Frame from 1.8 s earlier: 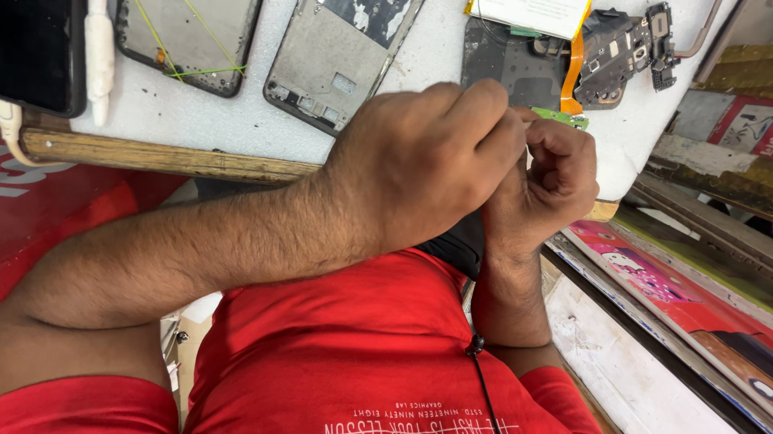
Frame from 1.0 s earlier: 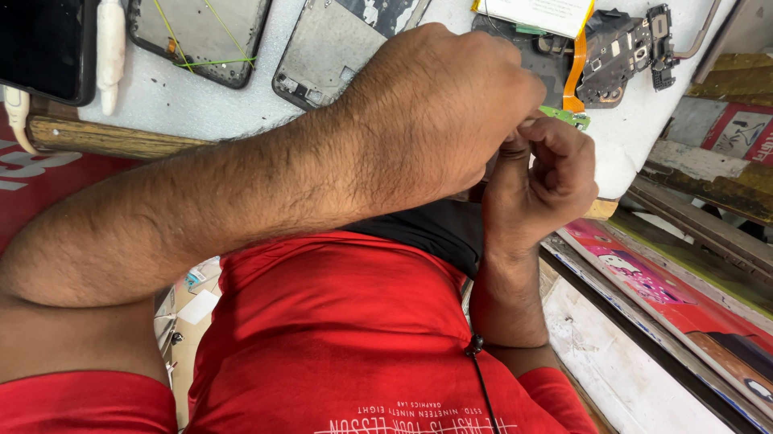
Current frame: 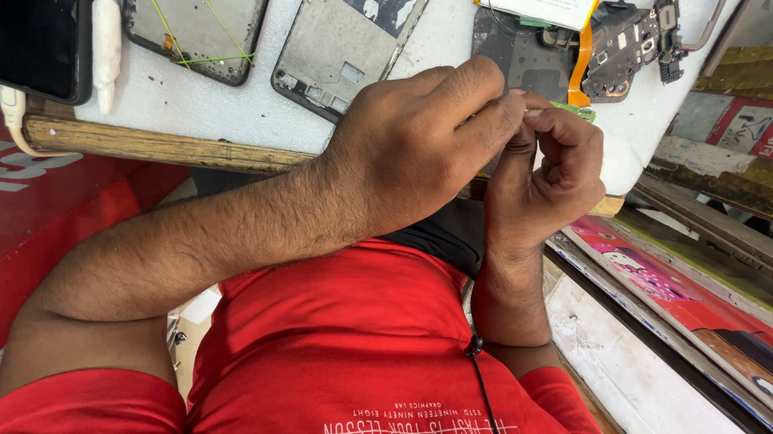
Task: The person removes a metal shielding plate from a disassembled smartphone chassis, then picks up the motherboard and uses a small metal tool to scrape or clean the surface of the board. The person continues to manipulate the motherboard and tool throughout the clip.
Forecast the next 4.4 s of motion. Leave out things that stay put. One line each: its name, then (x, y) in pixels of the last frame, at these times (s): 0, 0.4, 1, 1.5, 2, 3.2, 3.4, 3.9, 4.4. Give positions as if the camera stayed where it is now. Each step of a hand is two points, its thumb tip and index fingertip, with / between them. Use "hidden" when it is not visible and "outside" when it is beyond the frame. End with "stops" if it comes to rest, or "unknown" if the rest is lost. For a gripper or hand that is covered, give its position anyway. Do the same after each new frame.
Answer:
left hand: (504, 121)/(503, 103) (508, 122)/(505, 107) (509, 126)/(502, 121) (491, 134)/(515, 113) (478, 122)/(504, 109) (515, 127)/(503, 121) (512, 131)/(503, 119) (482, 128)/(498, 118) (497, 121)/(505, 108)

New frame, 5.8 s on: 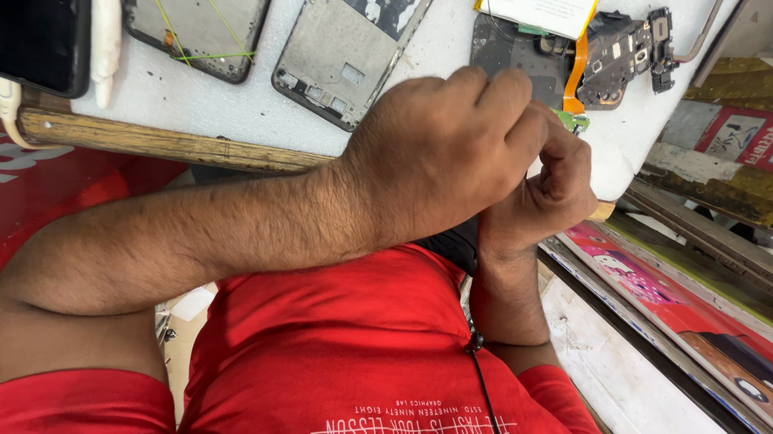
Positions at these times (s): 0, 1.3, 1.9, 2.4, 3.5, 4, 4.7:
left hand: (515, 129)/(499, 127) (488, 127)/(480, 128) (505, 127)/(496, 125) (488, 139)/(498, 119) (494, 136)/(496, 115) (500, 134)/(480, 135) (500, 134)/(485, 123)
right hand: (506, 121)/(533, 126) (519, 123)/(531, 126) (515, 117)/(528, 118) (517, 121)/(527, 130) (517, 129)/(543, 137) (523, 124)/(539, 136) (522, 131)/(539, 131)

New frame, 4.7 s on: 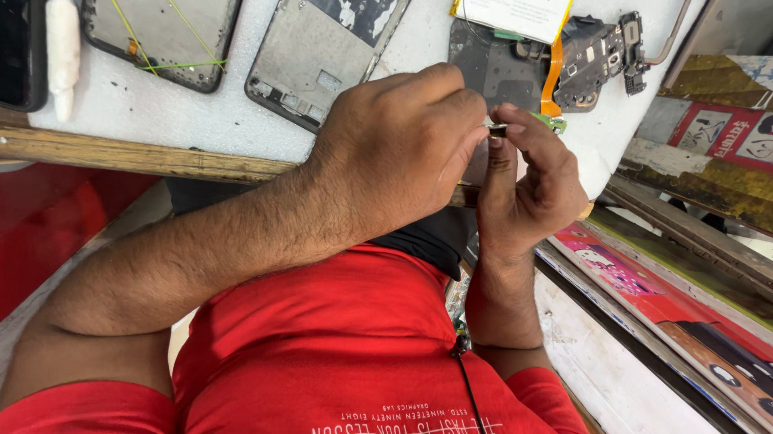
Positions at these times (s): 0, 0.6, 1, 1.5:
left hand: (478, 137)/(462, 126) (476, 126)/(459, 121) (473, 115)/(457, 111) (481, 127)/(482, 77)
right hand: (501, 132)/(517, 133) (496, 122)/(502, 141) (491, 119)/(504, 132) (518, 116)/(536, 125)

